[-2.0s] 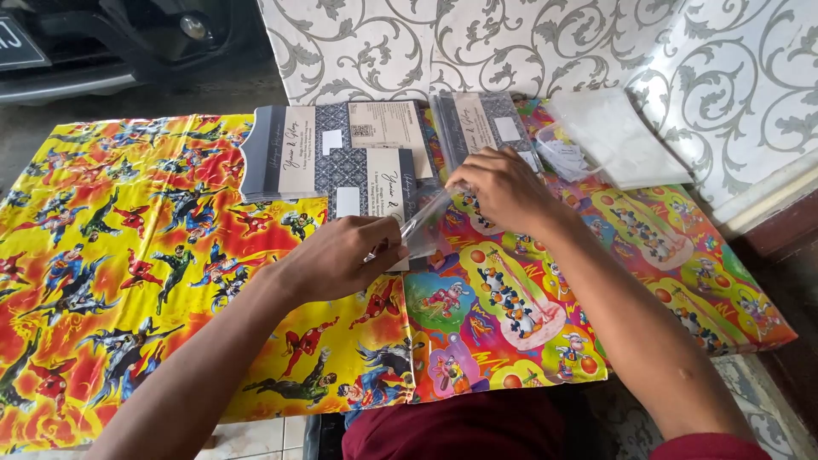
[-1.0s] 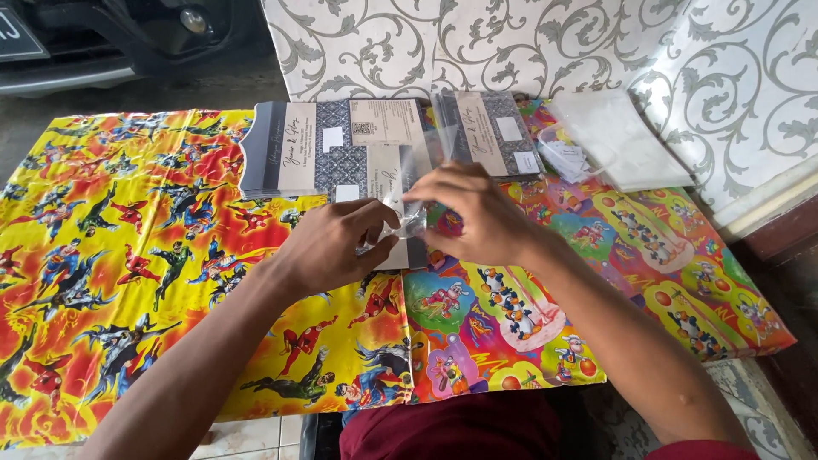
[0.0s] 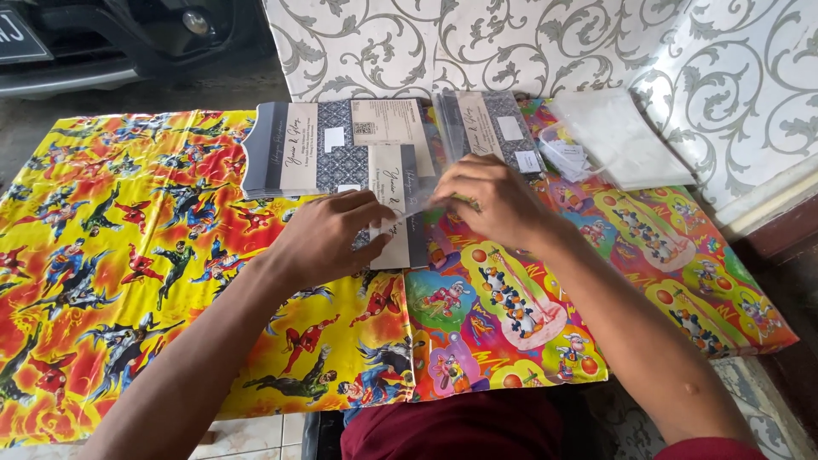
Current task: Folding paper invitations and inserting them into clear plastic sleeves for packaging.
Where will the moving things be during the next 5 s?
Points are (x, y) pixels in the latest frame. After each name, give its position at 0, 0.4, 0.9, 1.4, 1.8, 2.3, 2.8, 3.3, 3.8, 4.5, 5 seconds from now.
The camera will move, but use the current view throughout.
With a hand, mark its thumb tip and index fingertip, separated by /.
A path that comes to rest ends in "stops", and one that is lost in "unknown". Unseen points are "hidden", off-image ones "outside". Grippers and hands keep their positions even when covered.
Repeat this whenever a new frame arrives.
clear plastic sleeve: (415, 194) (413, 194) (401, 190) (402, 185) (390, 188) (376, 190) (362, 202) (351, 222) (344, 233) (350, 217) (345, 238)
left hand: (385, 239)/(390, 225) (384, 226)/(390, 222) (387, 219)/(393, 217) (389, 221)/(385, 213) (393, 227)/(392, 221) (383, 219)/(381, 208) (402, 256)/(398, 219) (389, 183)/(389, 154) (396, 172)/(384, 151) (388, 162)/(378, 150) (386, 191)/(376, 179)
right hand: (438, 202)/(438, 205) (446, 203)/(443, 201) (413, 229)/(418, 221) (442, 201)/(444, 199) (415, 235)/(416, 200) (411, 228)/(414, 228) (426, 209)/(428, 218) (395, 247)/(399, 246) (407, 225)/(407, 222) (415, 204)/(410, 207) (426, 210)/(416, 213)

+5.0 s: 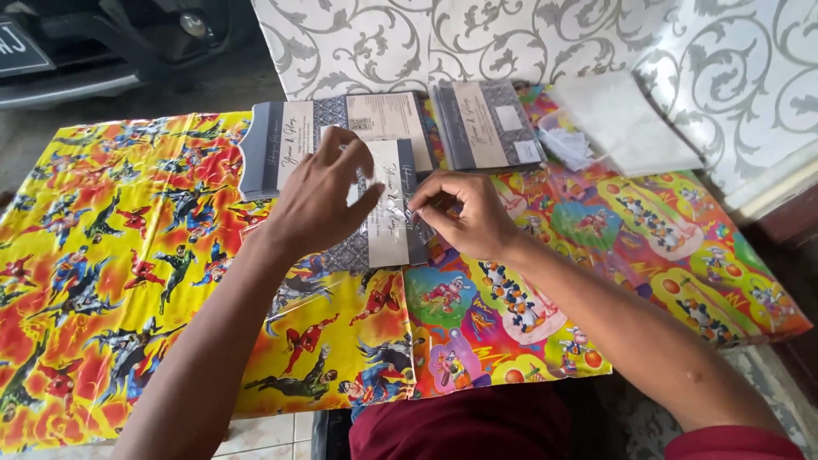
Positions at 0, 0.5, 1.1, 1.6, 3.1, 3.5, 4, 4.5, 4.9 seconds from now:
folded navy and cream invitation: (374, 203) (374, 203) (374, 203) (374, 203) (445, 120) (438, 131) (426, 167) (427, 185) (429, 193)
clear plastic sleeve: (340, 238) (328, 249) (334, 230) (320, 212) (278, 203) (290, 209) (281, 211) (282, 211) (285, 221)
left hand: (379, 188)/(368, 177) (377, 175)/(356, 181) (351, 180)/(367, 166) (347, 182)/(361, 163) (337, 181)/(345, 161) (336, 183)/(328, 163) (340, 174)/(333, 153) (337, 180)/(341, 145) (346, 189)/(351, 160)
right hand: (421, 206)/(411, 210) (406, 216)/(401, 211) (410, 216)/(400, 210) (407, 219)/(396, 209) (477, 123)/(476, 104) (488, 123)/(488, 107) (468, 137)/(462, 132) (460, 152)/(443, 149) (460, 158)/(441, 153)

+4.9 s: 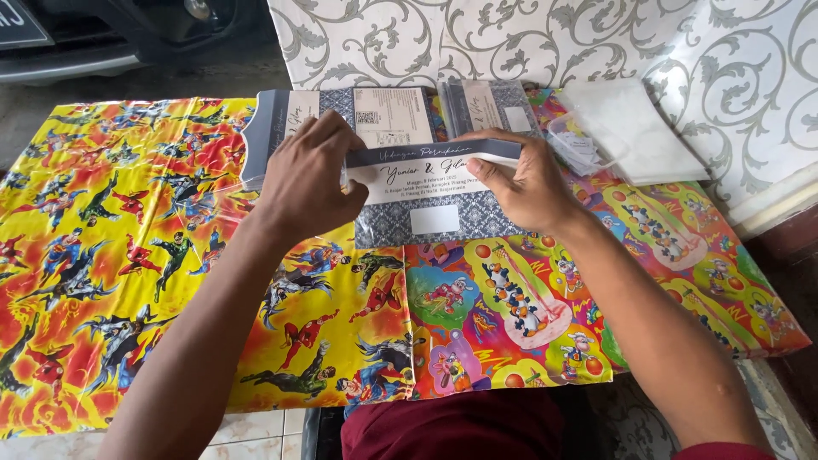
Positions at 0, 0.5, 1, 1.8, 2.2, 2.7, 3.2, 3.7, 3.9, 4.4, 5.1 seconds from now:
folded navy and cream invitation: (441, 192) (422, 224) (428, 216) (446, 180) (425, 189) (425, 185) (396, 180) (393, 182) (375, 192) (372, 199) (354, 211)
clear plastic sleeve: (288, 212) (277, 236) (275, 235) (302, 189) (319, 198) (332, 190) (328, 187) (342, 188) (348, 194) (367, 203) (359, 211)
left hand: (352, 183)/(358, 153) (358, 169)/(362, 197) (392, 170)/(386, 135) (411, 255)/(392, 134) (424, 261)/(402, 129) (413, 260)/(395, 125) (408, 251)/(383, 123) (413, 252)/(389, 125) (420, 260)/(399, 129) (419, 267)/(401, 133) (428, 266)/(419, 141)
right hand: (471, 157)/(452, 150) (448, 178)/(424, 170) (452, 182)/(437, 167) (481, 158)/(487, 138) (468, 169)/(474, 146) (468, 155)/(467, 142) (473, 157)/(473, 133) (470, 154)/(474, 139) (455, 169)/(458, 156) (450, 182)/(448, 159) (436, 195)/(433, 171)

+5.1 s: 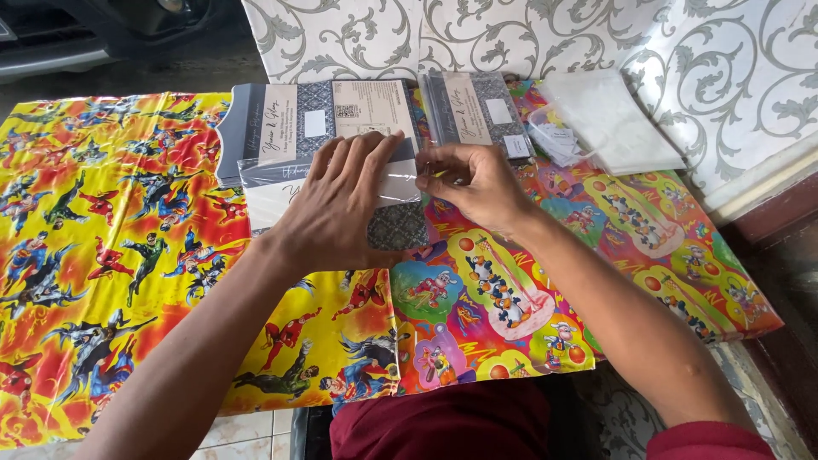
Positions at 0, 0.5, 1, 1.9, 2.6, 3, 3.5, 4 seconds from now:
folded navy and cream invitation: (334, 207) (327, 204) (319, 192) (317, 196) (325, 217) (316, 219) (315, 224) (314, 226)
clear plastic sleeve: (339, 207) (333, 204) (326, 192) (324, 196) (333, 217) (324, 219) (323, 224) (321, 226)
small white paper label: hidden hidden hidden hidden hidden hidden (548, 134) (502, 107)
left hand: (411, 262)/(398, 134) (403, 264)/(386, 127) (398, 257)/(373, 117) (399, 259)/(375, 119) (389, 196)/(372, 139) (375, 187)/(361, 161) (370, 183)/(362, 170) (369, 167)/(359, 173)
right hand: (418, 189)/(413, 165) (420, 184)/(414, 170) (417, 213)/(407, 189) (430, 211)/(410, 188) (417, 182)/(411, 166) (565, 115)/(563, 109) (570, 127)/(573, 126) (509, 109)/(516, 95)

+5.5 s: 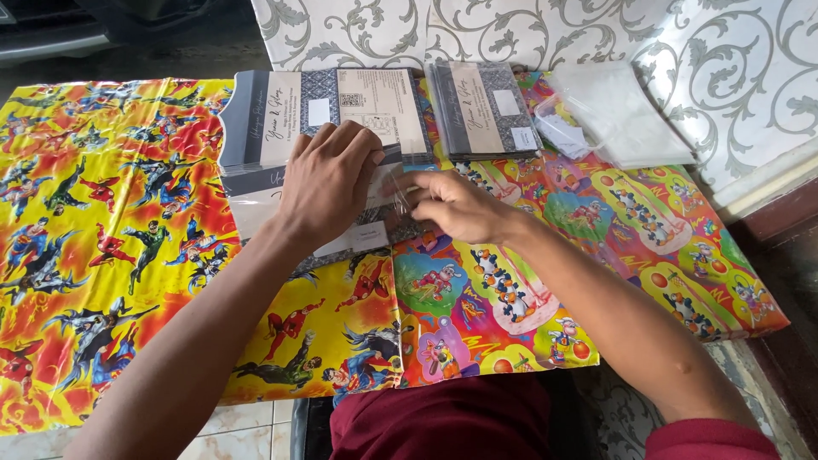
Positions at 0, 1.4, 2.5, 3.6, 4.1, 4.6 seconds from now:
folded navy and cream invitation: (325, 218) (439, 261) (432, 252) stops
clear plastic sleeve: (332, 217) (438, 256) (432, 247) stops
small white paper label: (368, 236) (456, 225) (453, 221) stops
left hand: (379, 151)/(375, 159) (376, 192)/(367, 176) (366, 186)/(372, 185) (360, 197)/(366, 198) (343, 213)/(358, 205) (337, 218)/(361, 204)
right hand: (413, 206)/(379, 197) (446, 174)/(436, 170) (438, 181)/(433, 176) (455, 174)/(445, 187) (459, 186)/(453, 198) (389, 180)/(396, 178)

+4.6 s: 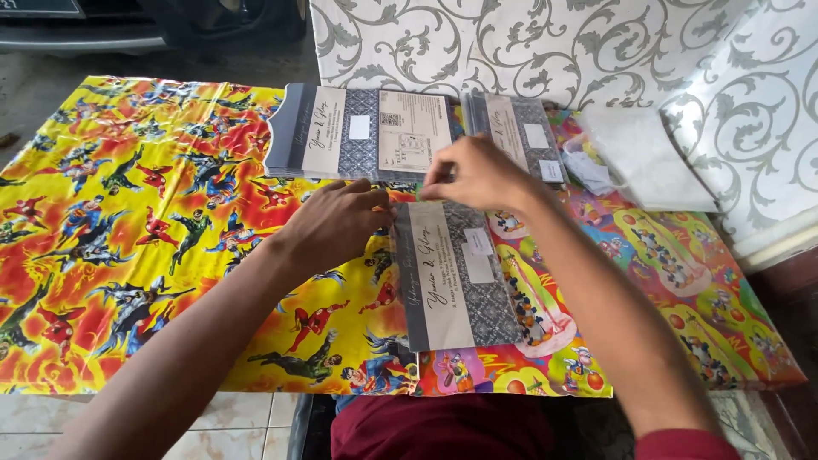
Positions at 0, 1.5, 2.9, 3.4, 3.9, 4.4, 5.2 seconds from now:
right hand: (425, 198)/(431, 196) (466, 213)/(500, 202) (392, 209)/(423, 218) (390, 208)/(425, 219) (394, 206)/(425, 218) (390, 203)/(423, 217) (453, 213)/(484, 202)

